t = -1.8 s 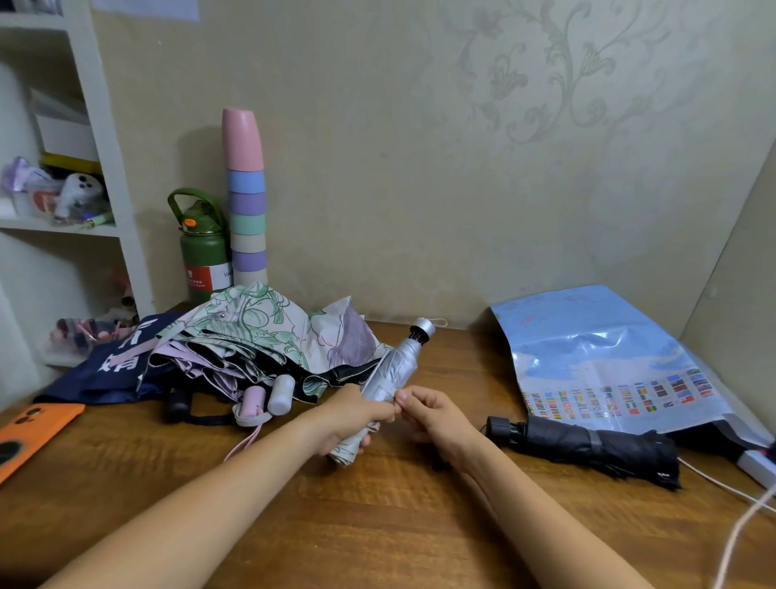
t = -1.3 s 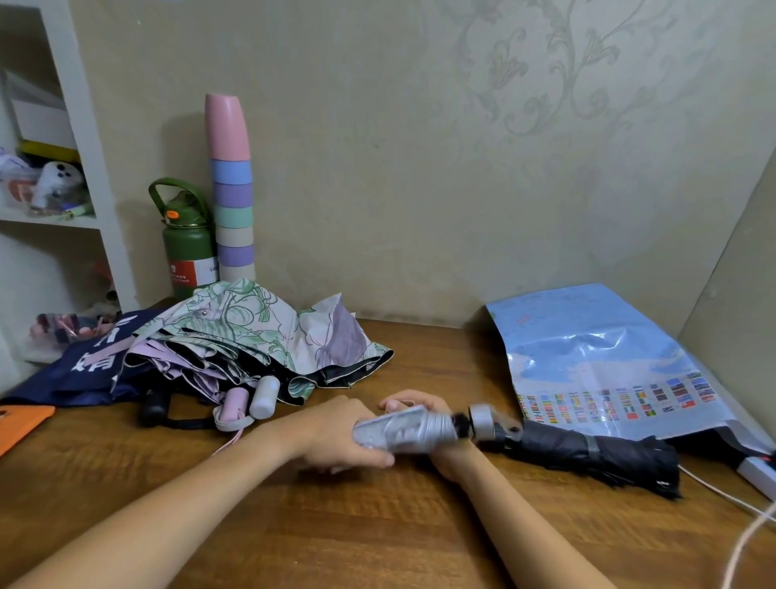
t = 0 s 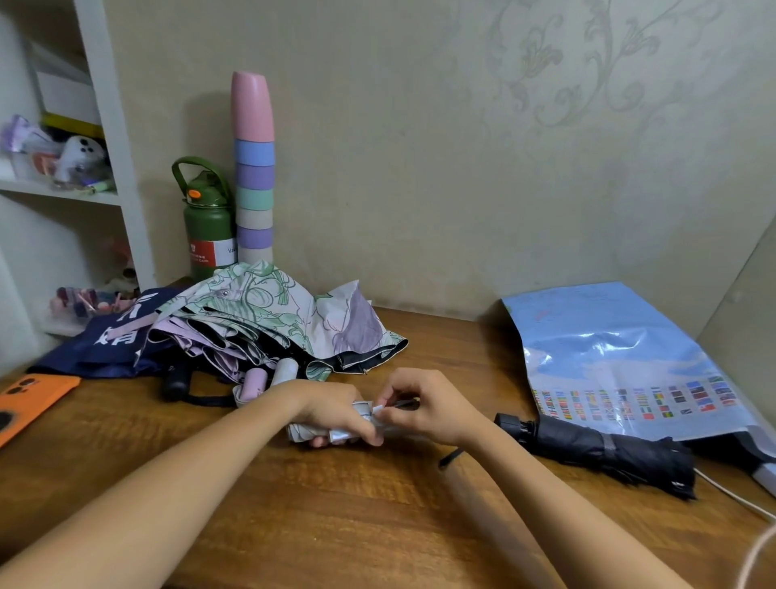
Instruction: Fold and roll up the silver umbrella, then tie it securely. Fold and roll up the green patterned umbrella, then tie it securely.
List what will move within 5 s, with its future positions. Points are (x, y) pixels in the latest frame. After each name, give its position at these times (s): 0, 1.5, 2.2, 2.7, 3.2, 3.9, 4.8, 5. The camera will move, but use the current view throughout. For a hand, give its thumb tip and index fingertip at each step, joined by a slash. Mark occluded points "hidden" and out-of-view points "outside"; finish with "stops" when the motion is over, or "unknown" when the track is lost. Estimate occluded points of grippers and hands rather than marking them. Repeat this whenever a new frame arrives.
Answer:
silver folding umbrella: (370, 421) (379, 463) (422, 465) outside outside outside (577, 459) (577, 459)
green patterned umbrella: (261, 311) (261, 311) (261, 311) (261, 311) (261, 311) (261, 311) (274, 311) (289, 312)
left hand: (382, 441)/(364, 434) (364, 458)/(354, 446) (394, 432)/(377, 425) (427, 453)/(425, 480) (489, 480)/(484, 454) (510, 466)/(526, 424) (295, 371)/(293, 319) (306, 370)/(303, 314)
right hand: (379, 410)/(381, 407) (381, 452)/(388, 422) (423, 393)/(419, 363) (424, 427)/(426, 412) (492, 481)/(498, 442) (559, 430)/(553, 415) (377, 405)/(378, 399) (384, 400)/(376, 397)

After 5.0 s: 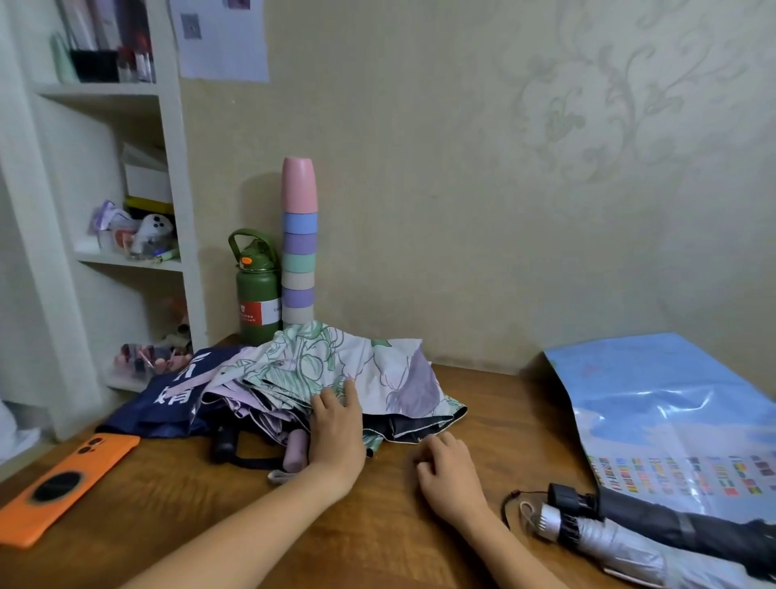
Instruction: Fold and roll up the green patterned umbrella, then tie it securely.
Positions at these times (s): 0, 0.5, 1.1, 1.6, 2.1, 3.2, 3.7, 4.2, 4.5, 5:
green patterned umbrella: (330, 370) (437, 397) (470, 473) (445, 455) (465, 430) (431, 447) (450, 453) (439, 453) (444, 441) (447, 448)
left hand: (347, 431)/(343, 373) (386, 455)/(413, 397) (374, 475)/(406, 491) (378, 475)/(397, 425) (402, 426)/(396, 429) (342, 384)/(333, 410) (396, 456)/(381, 459) (388, 555)/(377, 542) (429, 567)/(421, 588) (394, 436)/(388, 454)
right hand: (426, 464)/(418, 461) (525, 391)/(471, 422) (477, 376)/(460, 410) (454, 387)/(449, 390) (406, 485)/(402, 441) (480, 439)/(468, 427) (442, 486)/(452, 432) (455, 461)/(463, 404) (459, 445)/(476, 398) (456, 468)/(474, 404)

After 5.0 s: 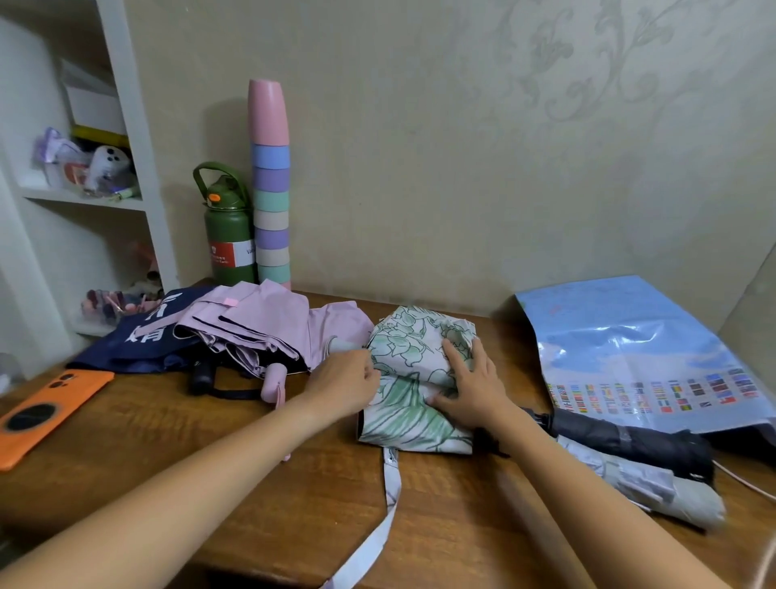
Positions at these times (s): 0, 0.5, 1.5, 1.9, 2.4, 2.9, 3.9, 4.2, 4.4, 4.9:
left hand: (369, 367)/(362, 383) (394, 401)/(408, 380) (411, 416)/(417, 389) (388, 417)/(379, 425) (386, 411)/(372, 427) (402, 404)/(415, 409) (397, 386)/(404, 373) (397, 392)/(403, 369) (395, 404)/(400, 375) (393, 394)/(399, 373)
right hand: (427, 396)/(446, 339) (406, 427)/(416, 405) (433, 406)/(444, 413) (433, 421)/(442, 418) (396, 434)/(386, 425) (376, 459)/(376, 455) (413, 399)/(416, 392) (403, 416)/(408, 379) (403, 418)/(409, 380) (408, 445)/(408, 412)

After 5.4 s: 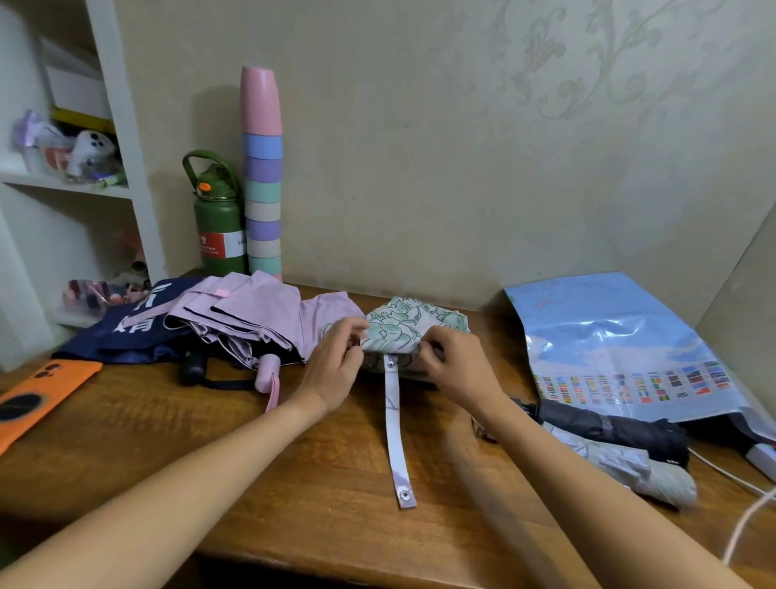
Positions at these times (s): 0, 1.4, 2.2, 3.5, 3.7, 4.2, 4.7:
green patterned umbrella: (407, 336) (412, 359) stops
left hand: (359, 344)/(366, 334) (397, 396)/(407, 384) (400, 419)/(405, 375) (398, 381)/(408, 365) (405, 407)/(413, 373) (411, 408)/(413, 372) (409, 408)/(406, 369)
right hand: (425, 344)/(428, 357) (403, 403)/(408, 380) (441, 363)/(454, 338) (409, 410)/(420, 376) (408, 411)/(422, 369) (440, 363)/(440, 361) (435, 357)/(459, 329)

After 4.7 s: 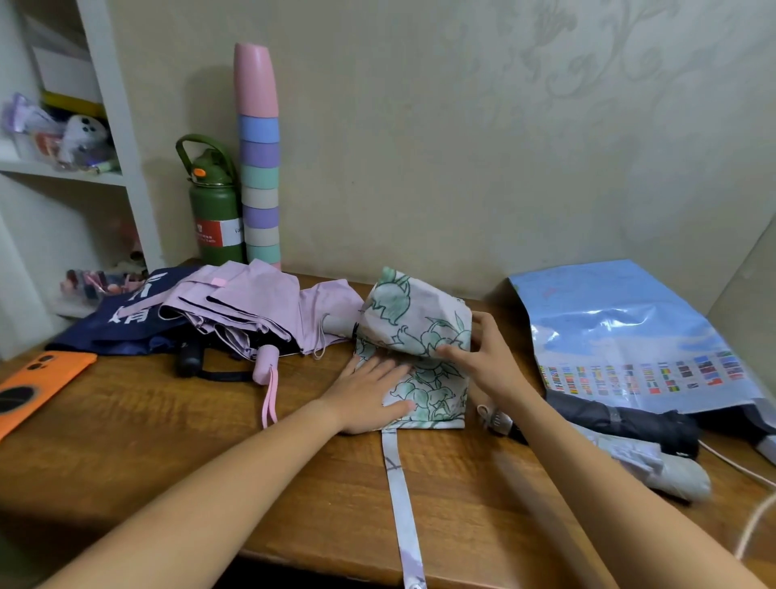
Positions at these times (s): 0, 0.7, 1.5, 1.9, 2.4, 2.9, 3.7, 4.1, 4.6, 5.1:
left hand: (412, 399)/(409, 359) (387, 355)/(389, 345) (411, 378)/(424, 353) (410, 384)/(433, 372) (428, 380)/(423, 396) (435, 412)/(445, 400) (419, 411)/(432, 369) (411, 371)/(419, 364) (412, 397)/(422, 363) (413, 396)/(420, 364)
right hand: (439, 348)/(464, 319) (445, 406)/(431, 404) (441, 398)/(428, 374) (440, 376)/(440, 374) (455, 414)/(435, 398) (470, 385)/(460, 387) (443, 403)/(433, 385) (448, 409)/(441, 410) (463, 354)/(466, 335) (426, 353)/(446, 338)

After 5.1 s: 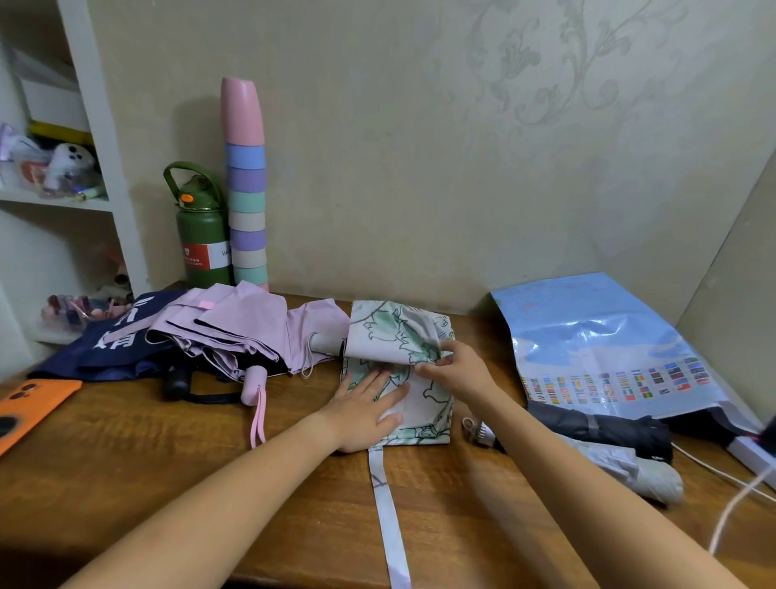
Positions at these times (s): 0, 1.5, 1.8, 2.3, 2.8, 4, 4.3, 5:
left hand: (400, 411)/(406, 379) (379, 353)/(389, 367) (348, 327)/(383, 353) (363, 343)/(366, 343) (371, 340)/(384, 356) (383, 364)/(382, 372) (368, 391)/(371, 385) (372, 348)/(378, 357)
right hand: (411, 369)/(431, 353) (426, 359)/(423, 348) (426, 406)/(413, 400) (452, 397)/(445, 385) (436, 381)/(436, 379) (426, 384)/(421, 383) (439, 388)/(432, 388) (447, 426)/(435, 412)

